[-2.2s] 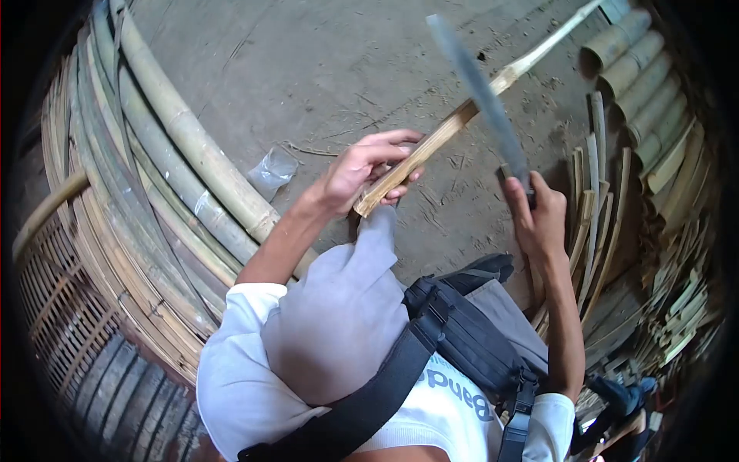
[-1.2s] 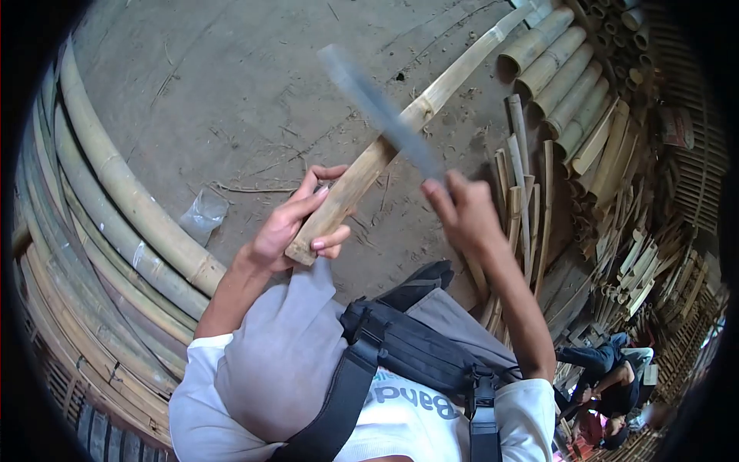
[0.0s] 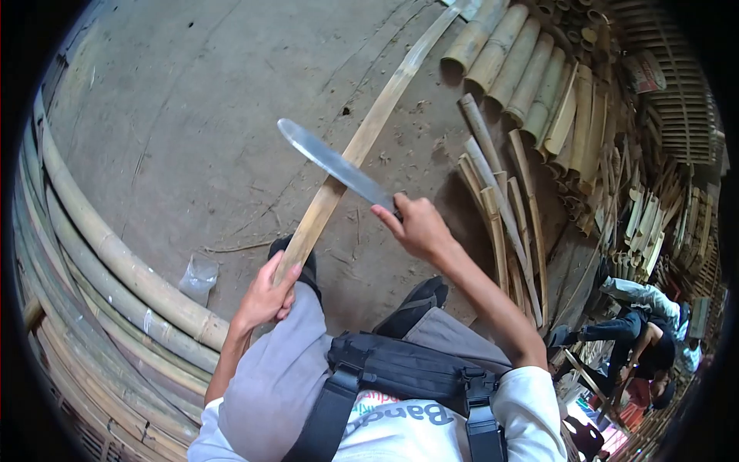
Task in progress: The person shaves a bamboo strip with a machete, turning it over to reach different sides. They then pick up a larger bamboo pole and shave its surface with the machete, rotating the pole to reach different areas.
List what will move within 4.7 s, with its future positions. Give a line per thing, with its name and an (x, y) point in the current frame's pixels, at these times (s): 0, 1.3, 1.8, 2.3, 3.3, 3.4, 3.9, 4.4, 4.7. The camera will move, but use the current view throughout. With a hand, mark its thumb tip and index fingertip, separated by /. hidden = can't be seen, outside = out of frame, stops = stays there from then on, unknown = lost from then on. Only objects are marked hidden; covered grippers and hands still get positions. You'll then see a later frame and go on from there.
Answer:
steel machete: (344, 171) (414, 102) (409, 108) (395, 109) (385, 113) (414, 95) (378, 126) (410, 119) (389, 134)
tan bamboo strip: (363, 141) (334, 167) (320, 178) (319, 173) (313, 188) (314, 188) (312, 188) (310, 167) (303, 178)
left hand: (301, 266)/(302, 265) (228, 346)/(227, 341) (223, 354)/(221, 351) (216, 349)/(214, 346) (212, 360)/(210, 358) (211, 362)/(208, 360) (208, 365)/(204, 364) (206, 326)/(201, 325) (201, 348)/(196, 347)
right hand: (373, 211)/(400, 214) (419, 128)/(428, 155) (418, 132)/(429, 156) (402, 138)/(413, 160) (401, 138)/(417, 158) (420, 123)/(426, 149) (400, 152)/(423, 171) (429, 148)/(441, 168) (407, 166)/(422, 180)

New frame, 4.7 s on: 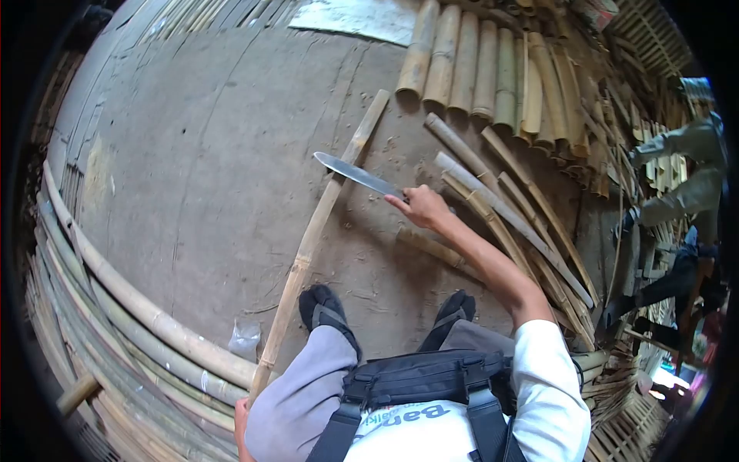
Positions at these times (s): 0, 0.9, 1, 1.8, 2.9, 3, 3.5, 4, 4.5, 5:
steel machete: (364, 178) (358, 156) (349, 171) (359, 176) (350, 194) (356, 187) (350, 191) (347, 187) (366, 156) (352, 203)
tan bamboo strip: (312, 236) (307, 241) (306, 247) (303, 252) (300, 266) (301, 265) (309, 267) (310, 266) (311, 268) (316, 269)
left hand: (255, 398)/(252, 398) (254, 394)/(252, 406) (253, 397)/(250, 407) (252, 408)/(231, 397) (314, 259)/(305, 251) (315, 259)/(306, 254) (324, 260)/(315, 254) (324, 259)/(317, 255) (325, 260)/(315, 261) (347, 233)/(346, 236)
right hand: (386, 200)/(409, 208) (374, 177)/(400, 188) (373, 178)/(400, 190) (382, 198)/(406, 207) (377, 214)/(401, 218) (374, 206)/(396, 214) (373, 212)/(395, 221) (364, 213)/(388, 224) (379, 179)/(401, 193) (374, 226)/(398, 233)

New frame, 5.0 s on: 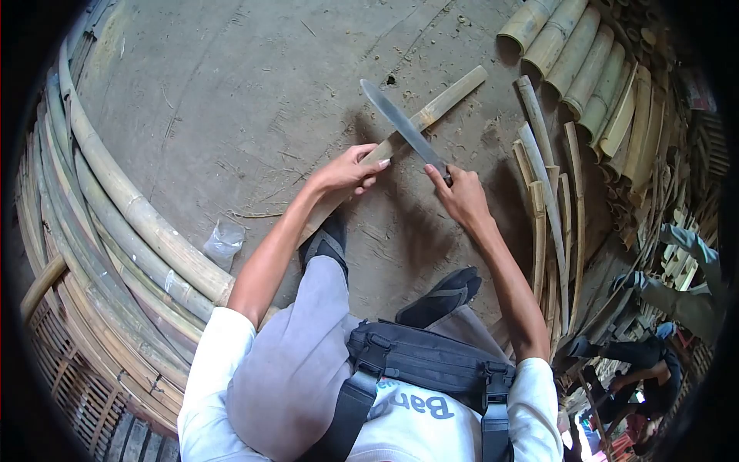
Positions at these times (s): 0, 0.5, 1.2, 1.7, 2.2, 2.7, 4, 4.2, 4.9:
steel machete: (408, 131) (373, 173) (366, 171) (362, 170) (373, 159) (373, 157) (417, 139) (382, 163) (370, 173)
tan bamboo strip: (337, 193) (342, 234) (340, 240) (341, 236) stops
left hand: (391, 164)/(386, 165) (366, 220)/(363, 225) (364, 229)/(364, 231) (367, 222)/(361, 228) (367, 222)/(361, 225) (367, 224)/(366, 225) (368, 224)/(368, 224) (369, 220)/(370, 219) (368, 225)/(368, 227)
right hand: (427, 168)/(445, 185) (401, 209)/(427, 215) (395, 204)/(420, 212) (392, 203)/(418, 210) (396, 196)/(421, 210) (395, 194)/(420, 206) (422, 179)/(439, 195) (408, 197)/(433, 205) (396, 205)/(423, 214)

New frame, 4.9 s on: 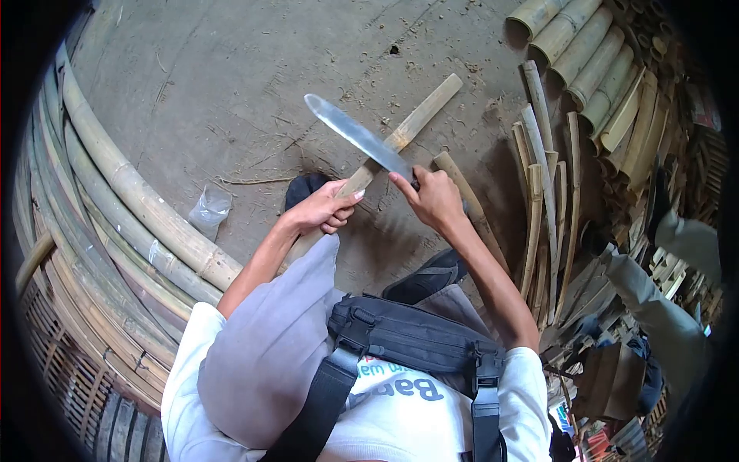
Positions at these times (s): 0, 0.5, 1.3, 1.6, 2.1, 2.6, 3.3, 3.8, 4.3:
steel machete: (366, 141) (373, 127) (385, 142) (351, 175) (385, 137) (373, 151) (387, 133) (377, 151) (386, 134)
right hand: (392, 175)/(419, 187) (399, 167)/(422, 180) (416, 197)/(429, 192) (399, 217)/(420, 211) (418, 183)/(436, 185) (410, 196)/(429, 195) (418, 182)/(435, 184) (412, 195)/(431, 193) (417, 182)/(434, 182)

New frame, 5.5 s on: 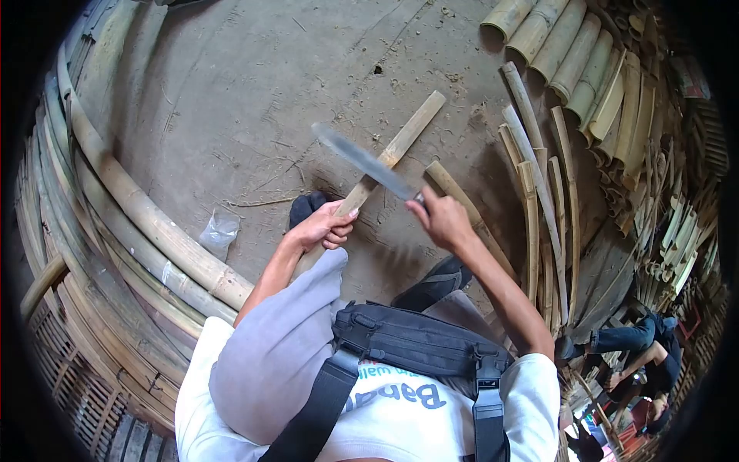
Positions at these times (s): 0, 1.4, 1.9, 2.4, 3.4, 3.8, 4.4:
steel machete: (372, 166) (369, 174) (388, 169) (385, 166) (381, 179) (394, 155) (422, 131)
right hand: (408, 203)/(426, 201) (416, 204)/(434, 203) (424, 214)/(439, 210) (425, 197)/(438, 197) (419, 213)/(433, 210) (422, 195)/(434, 196) (442, 174)/(451, 182)

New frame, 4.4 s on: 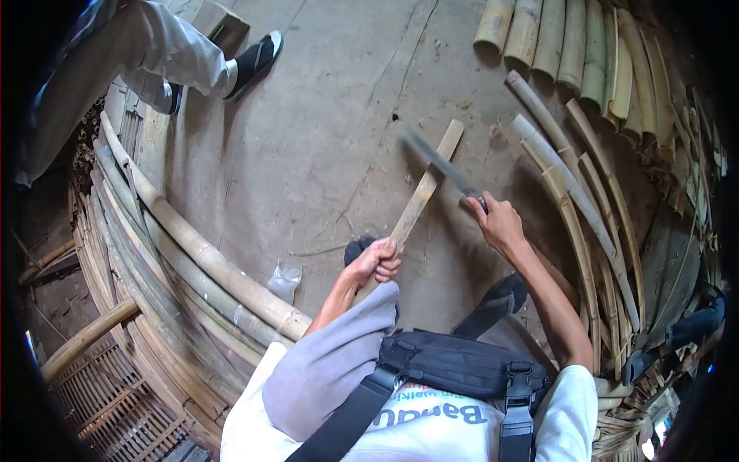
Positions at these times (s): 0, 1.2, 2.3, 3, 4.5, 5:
steel machete: (442, 164) (434, 186) (411, 214) (436, 183) hidden (533, 294)
tan bamboo strip: (383, 258) (386, 255) (394, 254) (394, 257) hidden (476, 24)
pale grey split bamboo pole: (584, 202) (584, 202) (584, 202) (584, 202) (584, 202) (596, 232)
right hand: (468, 200)/(482, 207) (458, 217)/(472, 217) (450, 243)/(468, 237) (467, 213)/(485, 215) unknown

